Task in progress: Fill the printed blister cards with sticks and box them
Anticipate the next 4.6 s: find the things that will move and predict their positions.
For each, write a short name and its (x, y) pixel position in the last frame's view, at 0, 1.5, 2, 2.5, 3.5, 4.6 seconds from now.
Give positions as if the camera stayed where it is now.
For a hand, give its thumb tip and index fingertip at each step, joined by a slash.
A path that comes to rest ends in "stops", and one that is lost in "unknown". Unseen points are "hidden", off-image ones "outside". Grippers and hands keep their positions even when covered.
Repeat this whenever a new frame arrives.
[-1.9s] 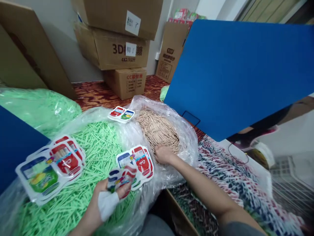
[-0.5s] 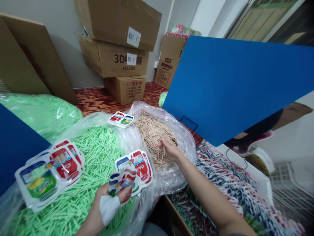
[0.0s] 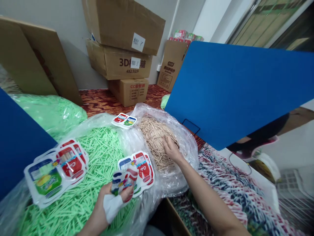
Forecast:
printed cola and lemon soda blister card: (124, 181) (122, 173) (116, 172) (103, 199) (108, 203) (106, 199)
bunch of tan sticks: (167, 142) (141, 146) (125, 163) hidden hidden hidden
left hand: (132, 187)/(130, 189) (126, 180)/(124, 188) (121, 180)/(122, 172) (111, 206)/(107, 193) (105, 219)/(83, 235) (104, 218)/(85, 233)
right hand: (164, 141)/(161, 141) (137, 149)/(132, 151) (121, 171)/(117, 148) (96, 203)/(117, 189) (117, 157)/(125, 158) (103, 163)/(107, 157)

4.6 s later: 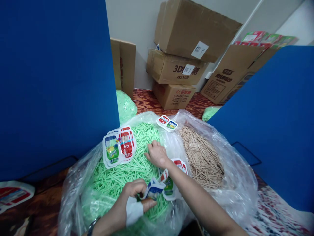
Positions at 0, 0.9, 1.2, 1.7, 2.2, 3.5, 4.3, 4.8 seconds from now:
printed cola and lemon soda blister card: (156, 186) (159, 188) (160, 188) (159, 189) (160, 188) (150, 171) (153, 167) (154, 165)
bunch of green sticks: hidden hidden hidden hidden (152, 140) (173, 137) (177, 143) (167, 154)
left hand: (153, 201)/(140, 203) (156, 202)/(143, 204) (156, 202)/(143, 204) (156, 203)/(143, 206) (156, 203)/(143, 204) (150, 179)/(147, 180) (153, 176)/(146, 182) (152, 174)/(148, 181)
right hand: (146, 153)/(149, 149) (157, 140)/(157, 140) (155, 155)/(158, 150) (155, 141)/(156, 144) (150, 139)/(151, 139) (173, 127)/(171, 131) (173, 143)/(167, 144) (165, 154)/(157, 154)

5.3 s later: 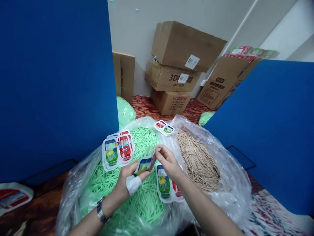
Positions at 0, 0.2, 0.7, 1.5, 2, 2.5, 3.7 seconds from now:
printed cola and lemon soda blister card: (146, 164) (147, 163) (141, 163) (130, 164) (118, 158) (117, 151) (120, 150)
printed cola and lemon soda blister card: (169, 183) (169, 183) (169, 183) (169, 183) (169, 183) (169, 183) (180, 172)
bunch of green sticks: (145, 163) (141, 162) (136, 163) (128, 161) (110, 155) (110, 147) hidden
right hand: (160, 150)/(156, 146) (158, 150)/(159, 150) (158, 153)/(157, 149) (159, 154)/(159, 150) (126, 153)/(127, 150) (159, 156)/(158, 148) (176, 162)/(175, 164)

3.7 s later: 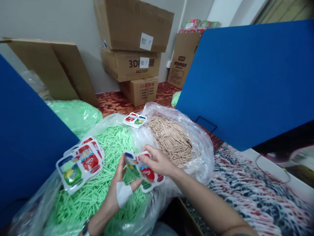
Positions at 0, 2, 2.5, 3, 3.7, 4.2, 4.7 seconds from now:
printed cola and lemon soda blister card: (140, 167) (129, 170) (126, 169) (126, 169) (113, 173) (100, 173) (105, 175)
bunch of tan sticks: hidden (176, 145) (173, 132) (152, 137) (127, 164) hidden hidden
left hand: (138, 176)/(126, 154) (138, 177)/(137, 174) (137, 175)/(136, 173) (137, 174)/(132, 179) (127, 173)/(125, 173) (117, 176)/(116, 165) (120, 177)/(120, 171)
right hand: (141, 156)/(142, 157) (174, 140)/(173, 145) (171, 131)/(168, 132) (146, 144)/(141, 145) (125, 153)/(119, 147) (149, 148)/(150, 149) (132, 147)/(134, 130)

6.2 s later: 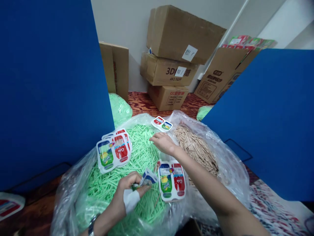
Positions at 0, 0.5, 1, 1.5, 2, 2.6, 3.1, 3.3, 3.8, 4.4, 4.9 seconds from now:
printed cola and lemon soda blister card: (148, 179) (150, 178) (152, 176) (149, 174) (149, 175) (147, 168) (148, 167) (150, 167) (148, 167) (146, 166) (145, 167)
bunch of green sticks: hidden hidden hidden (149, 141) (152, 150) (161, 143) (168, 138) (168, 142) (161, 146) (154, 157) (153, 156)
left hand: (146, 185)/(137, 190) (148, 186)/(139, 191) (149, 185)/(139, 190) (148, 182)/(140, 188) (147, 183)/(140, 189) (144, 175)/(140, 181) (148, 175)/(140, 181) (148, 176)/(143, 182) (146, 174)/(144, 181) (145, 172)/(144, 177) (146, 174)/(143, 178)
right hand: (154, 142)/(150, 141) (149, 144)/(146, 145) (148, 144)/(146, 144) (146, 139)/(146, 141) (144, 141)/(145, 145) (156, 131)/(157, 136) (170, 132)/(163, 138) (167, 141)/(157, 152) (161, 145)/(153, 151) (152, 157)/(145, 153) (148, 159)/(142, 149)

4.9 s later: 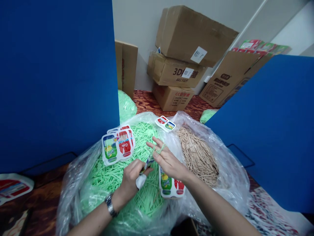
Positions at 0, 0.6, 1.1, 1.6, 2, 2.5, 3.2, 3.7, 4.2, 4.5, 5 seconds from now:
printed cola and lemon soda blister card: (149, 163) (149, 164) (149, 163) (149, 164) (149, 163) (148, 161) (147, 158) (145, 162) (129, 156) (122, 149) (122, 147)
printed cola and lemon soda blister card: (172, 182) (172, 182) (172, 182) (172, 182) (172, 182) (172, 182) (172, 182) (172, 182) (172, 182) (172, 182) (173, 170)
bunch of green sticks: (158, 152) (155, 151) (158, 148) (161, 146) (152, 159) (147, 158) (140, 158) (136, 161) (121, 153) (115, 143) hidden
right hand: (153, 155)/(146, 145) (154, 153)/(150, 153) (157, 147)/(151, 140) (161, 146)/(156, 143) (152, 156)/(149, 140) (155, 153)/(148, 147) (158, 150)/(157, 150) (153, 153)/(154, 154) (169, 159)/(166, 151) (176, 170)/(178, 161) (178, 156)/(178, 157)

